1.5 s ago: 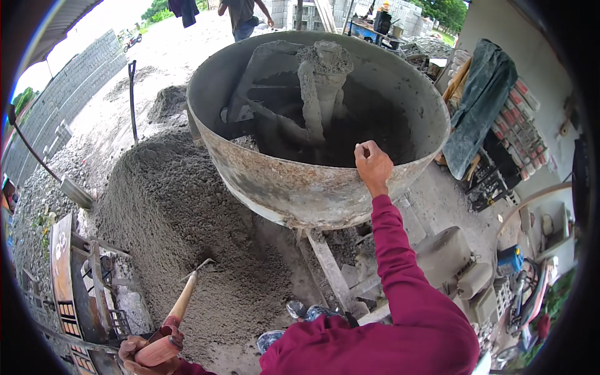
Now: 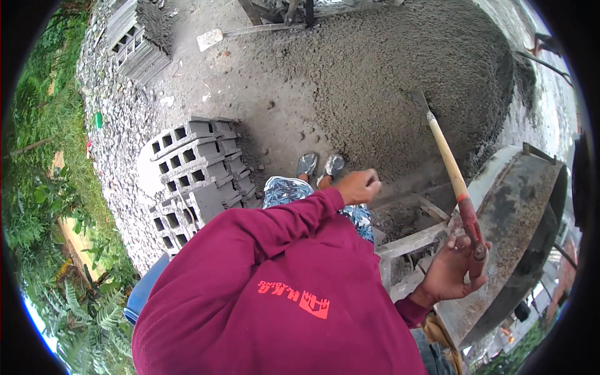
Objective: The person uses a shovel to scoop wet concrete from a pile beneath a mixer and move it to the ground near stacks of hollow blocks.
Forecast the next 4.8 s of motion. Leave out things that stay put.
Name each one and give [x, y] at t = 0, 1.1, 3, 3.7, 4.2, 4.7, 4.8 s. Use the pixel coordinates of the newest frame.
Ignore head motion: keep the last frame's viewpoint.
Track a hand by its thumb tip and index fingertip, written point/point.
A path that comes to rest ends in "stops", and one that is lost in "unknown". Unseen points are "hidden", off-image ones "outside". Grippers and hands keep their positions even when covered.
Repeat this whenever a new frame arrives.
shovel with wooden shaft and red D-handle: [454, 173] [474, 134] [294, 163] [228, 130] [208, 101] [203, 73] [208, 69]
left hand: [370, 184]/[364, 183] [255, 139]/[258, 144] [297, 142]/[289, 146] [249, 147]/[249, 141] [226, 118]/[224, 114] [235, 93]/[233, 91] [235, 89]/[233, 88]
right hand: [487, 278]/[487, 237] [536, 232]/[532, 182] [332, 256]/[315, 248] [130, 151]/[134, 147] [127, 97]/[132, 91] [134, 73]/[140, 72] [136, 66]/[141, 66]

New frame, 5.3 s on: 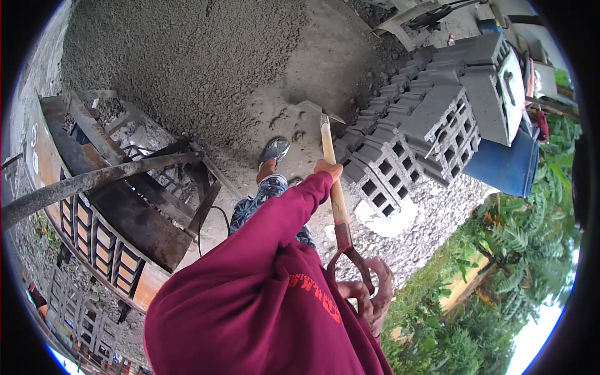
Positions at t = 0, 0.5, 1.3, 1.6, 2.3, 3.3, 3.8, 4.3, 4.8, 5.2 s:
shovel with wooden shaft and red D-handle: [337, 192] [334, 192] [347, 225] [331, 232] [301, 190] [311, 52] [336, 98] [260, 318] [336, 138] [284, 134]
left hand: [333, 163]/[327, 167] [333, 163]/[323, 167] [343, 185]/[340, 186] [330, 204]/[328, 207] [302, 174]/[298, 177] [331, 52]/[323, 63] [349, 75]/[353, 79] [238, 324]/[242, 319] [300, 157]/[307, 151] [260, 96]/[268, 99]
right hand: [353, 287]/[371, 260] [342, 275]/[353, 271] [351, 305]/[363, 303] [348, 322]/[345, 322] [324, 272]/[321, 269] [449, 117]/[448, 127] [437, 44]/[444, 53] [294, 252]/[303, 251] [432, 6]/outside [296, 18]/[304, 39]

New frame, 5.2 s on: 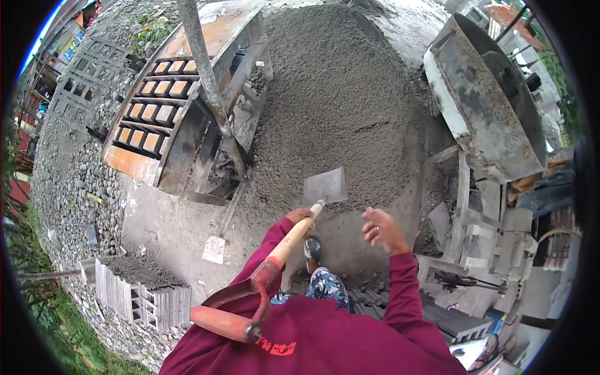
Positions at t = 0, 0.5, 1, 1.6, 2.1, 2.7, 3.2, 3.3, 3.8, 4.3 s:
shovel with wooden shaft and red D-handle: [291, 242] [252, 286] [239, 307] [246, 226] [256, 222] [233, 298] [229, 270] [232, 272] [237, 299] [256, 255]
left hand: [308, 212]/[308, 218] [162, 332]/[186, 328] outside [209, 286]/[220, 291] [219, 300]/[224, 302] [186, 358]/[199, 361] [161, 317]/[173, 325] [165, 321]/[178, 330] [179, 355]/[190, 359] [205, 321]/[217, 324]
right hand: [370, 208]/[361, 219] [281, 241]/[283, 243] [235, 291]/[238, 297] [248, 204]/[250, 209] [268, 188]/[267, 196] [235, 278]/[242, 278] [235, 253]/[236, 262] [237, 255]/[237, 264] [236, 285]/[237, 290] [257, 237]/[258, 242]

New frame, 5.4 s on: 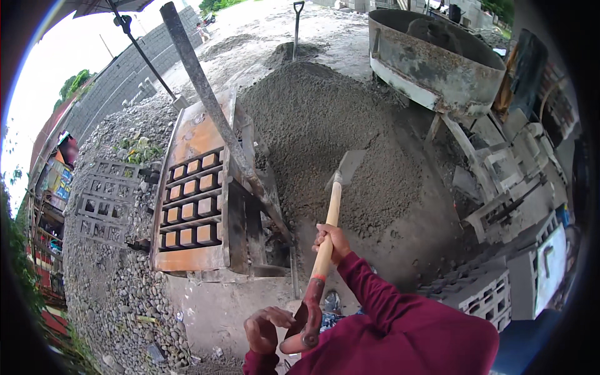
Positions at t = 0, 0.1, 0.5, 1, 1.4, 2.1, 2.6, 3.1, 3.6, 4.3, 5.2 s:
shovel with wooden shaft and red D-handle: [328, 239] [336, 254] [371, 293] [383, 296] [376, 275] [370, 276] [362, 281] [374, 283] [359, 299] [369, 295] [362, 305]
left hand: [253, 319]/[284, 322] [254, 302]/[280, 308] [346, 293]/[347, 300] [377, 287]/[376, 290] [372, 269]/[371, 272] [364, 271]/[363, 274] [356, 279]/[356, 281] [376, 278]/[370, 281] [358, 291]/[353, 293] [369, 288]/[367, 289] [370, 298]/[367, 301]
right hand: [320, 226]/[326, 232] [332, 238]/[337, 244] [376, 293]/[368, 302] [439, 325]/[425, 325] [434, 306]/[435, 306] [427, 293]/[429, 296] [409, 309]/[411, 311] [401, 342]/[395, 347] [392, 352]/[388, 356] [403, 351]/[396, 354] outside

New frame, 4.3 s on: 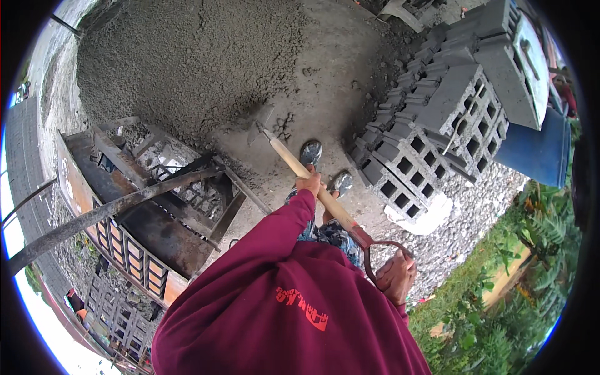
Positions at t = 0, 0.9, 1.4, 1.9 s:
shovel with wooden shaft and red D-handle: [321, 192] [324, 199] [358, 232] [310, 159]
left hand: [319, 171]/[319, 171] [327, 184]/[328, 187] [357, 216]/[355, 218] [311, 151]/[309, 154]
right hand: [399, 254]/[394, 258] [388, 287]/[376, 285] [412, 297]/[399, 306] [391, 219]/[383, 229]

